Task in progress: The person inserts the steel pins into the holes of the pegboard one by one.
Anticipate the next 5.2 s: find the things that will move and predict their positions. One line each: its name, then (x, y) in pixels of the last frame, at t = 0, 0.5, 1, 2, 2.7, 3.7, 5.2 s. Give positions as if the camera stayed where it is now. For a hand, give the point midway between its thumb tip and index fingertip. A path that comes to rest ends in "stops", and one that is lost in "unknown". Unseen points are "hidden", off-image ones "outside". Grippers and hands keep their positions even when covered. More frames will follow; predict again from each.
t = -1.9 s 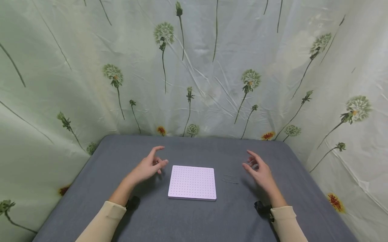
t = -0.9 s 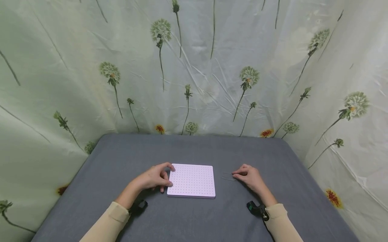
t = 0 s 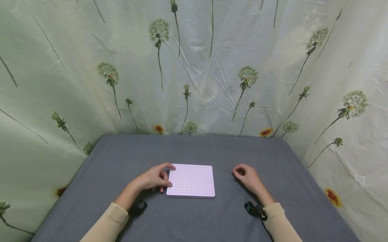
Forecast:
thin steel pin: (229, 172) (230, 169) (228, 168) (214, 163) (202, 161) stops
right hand: (232, 174) (232, 170) (228, 170) (213, 164) (200, 162) (199, 163) (232, 170)

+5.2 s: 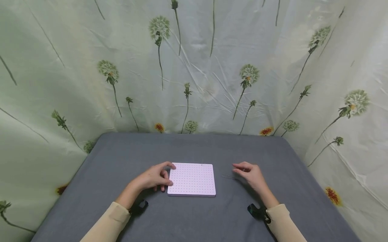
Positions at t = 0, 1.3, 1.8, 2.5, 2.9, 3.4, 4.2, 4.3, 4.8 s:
thin steel pin: (228, 175) (228, 176) (231, 169) (230, 169) (225, 166) (215, 161) (202, 163) stops
right hand: (232, 169) (233, 177) (233, 174) (230, 171) (224, 168) (214, 162) (200, 163) stops

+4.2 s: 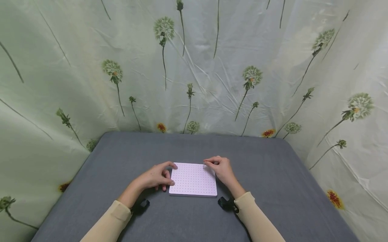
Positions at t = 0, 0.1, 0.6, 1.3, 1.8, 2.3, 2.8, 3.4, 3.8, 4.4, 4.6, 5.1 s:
right hand: (202, 163) (202, 164) (202, 164) (202, 163) (202, 164) (202, 165) (229, 163) (237, 176) (235, 177) stops

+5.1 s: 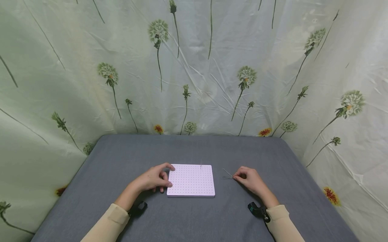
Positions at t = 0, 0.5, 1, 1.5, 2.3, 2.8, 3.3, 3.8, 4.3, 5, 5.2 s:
thin steel pin: (229, 173) (230, 174) (230, 174) (230, 173) (228, 172) (227, 170) (219, 166) (210, 168) (207, 169) (201, 167) (201, 166)
right hand: (232, 180) (234, 180) (235, 181) (236, 181) (231, 175) (226, 171) (217, 165) (210, 170) (207, 170) (200, 167) (199, 167)

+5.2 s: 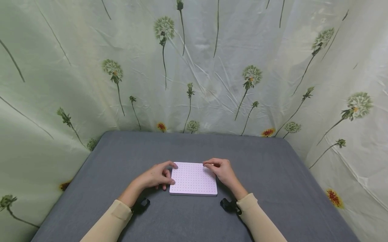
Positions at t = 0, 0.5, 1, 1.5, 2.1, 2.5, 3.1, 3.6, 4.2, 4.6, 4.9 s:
right hand: (202, 166) (201, 166) (201, 167) (215, 163) (234, 167) (234, 173) (234, 179) (235, 178) (234, 174) (233, 173) (231, 171)

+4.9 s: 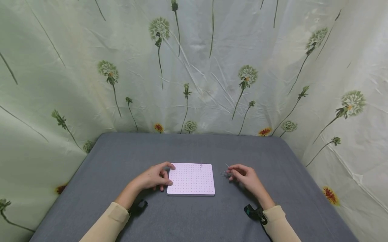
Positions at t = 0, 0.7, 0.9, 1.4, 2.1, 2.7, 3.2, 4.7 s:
thin steel pin: (228, 167) (220, 168) (218, 166) (209, 165) (202, 167) stops
right hand: (228, 171) (220, 169) (217, 168) (209, 167) (201, 167) (199, 169) (199, 170) (231, 170)

